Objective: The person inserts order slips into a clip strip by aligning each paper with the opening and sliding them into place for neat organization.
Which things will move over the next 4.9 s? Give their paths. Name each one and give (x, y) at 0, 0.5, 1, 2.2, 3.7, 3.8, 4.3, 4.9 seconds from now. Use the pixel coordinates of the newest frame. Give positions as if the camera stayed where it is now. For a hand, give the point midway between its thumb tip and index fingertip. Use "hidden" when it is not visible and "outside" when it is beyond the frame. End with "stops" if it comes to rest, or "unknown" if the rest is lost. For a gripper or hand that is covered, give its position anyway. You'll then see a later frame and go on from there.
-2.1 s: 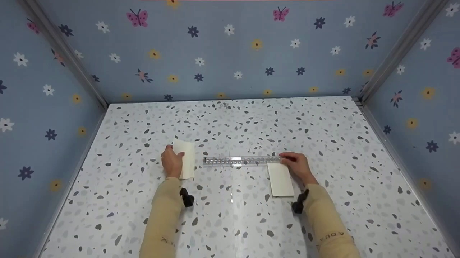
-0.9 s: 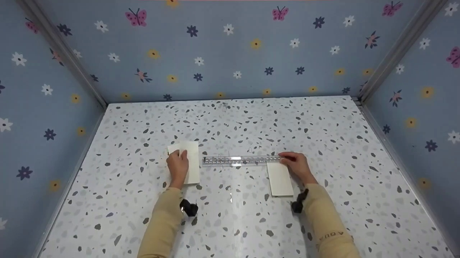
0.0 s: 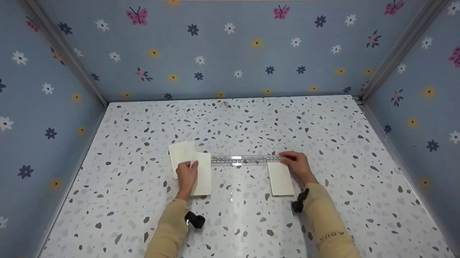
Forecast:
cream paper order slip: (201, 173) (206, 179) (210, 183) (212, 179) (217, 175) (217, 175) (221, 174) (225, 175)
left hand: (191, 159) (196, 166) (199, 170) (199, 167) (205, 163) (206, 163) (208, 162) (213, 162)

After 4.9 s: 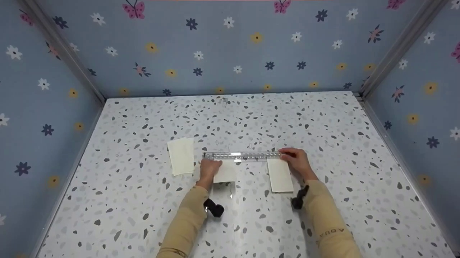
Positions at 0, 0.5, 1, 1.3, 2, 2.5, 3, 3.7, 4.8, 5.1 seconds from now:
cream paper order slip: (224, 171) (227, 171) (229, 171) (230, 171) (234, 172) (237, 172) (240, 172) (244, 172) (250, 172) (251, 172)
left hand: (212, 159) (216, 156) (218, 154) (219, 156) (223, 153) (225, 157) (228, 158) (231, 159) (238, 158) (239, 159)

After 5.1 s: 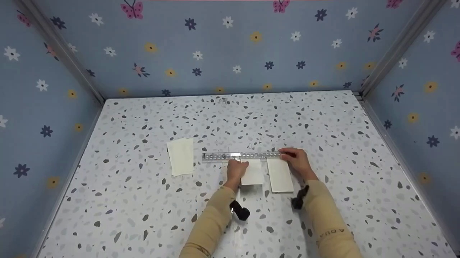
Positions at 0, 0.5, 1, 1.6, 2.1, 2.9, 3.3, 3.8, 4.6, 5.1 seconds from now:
left hand: (239, 159) (241, 159) (242, 159) (244, 160) (245, 160) (246, 158) (246, 158) (248, 158) (236, 157) (224, 153)

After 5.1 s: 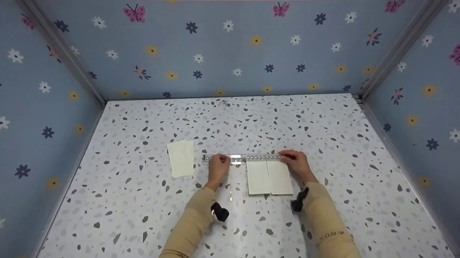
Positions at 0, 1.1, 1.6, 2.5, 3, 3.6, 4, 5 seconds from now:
cream paper order slip: (180, 159) (180, 159) (180, 159) (180, 159) (180, 158) (182, 157) (183, 157) (190, 156)
left hand: (224, 155) (183, 146) (172, 145) (171, 149) (172, 148) (173, 146) (173, 144) (181, 145)

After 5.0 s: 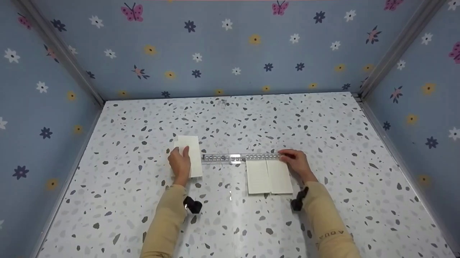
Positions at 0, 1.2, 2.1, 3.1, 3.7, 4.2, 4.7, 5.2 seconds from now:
cream paper order slip: (190, 156) (202, 172) (206, 180) (209, 177) (211, 176) (213, 175) stops
left hand: (180, 145) (194, 159) (198, 167) (198, 165) (201, 163) (203, 162) (205, 162) (207, 162)

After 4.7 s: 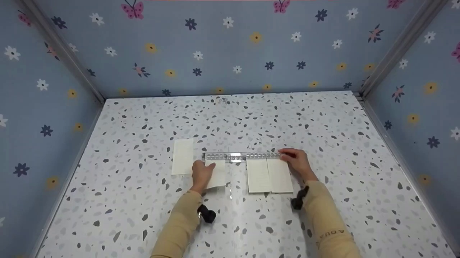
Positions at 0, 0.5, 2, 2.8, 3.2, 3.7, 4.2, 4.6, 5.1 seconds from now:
cream paper order slip: (215, 173) (217, 173) (224, 173) (228, 173) (230, 173) (231, 174) (233, 173) stops
left hand: (205, 160) (207, 160) (215, 158) (219, 159) (221, 156) (221, 158) stops

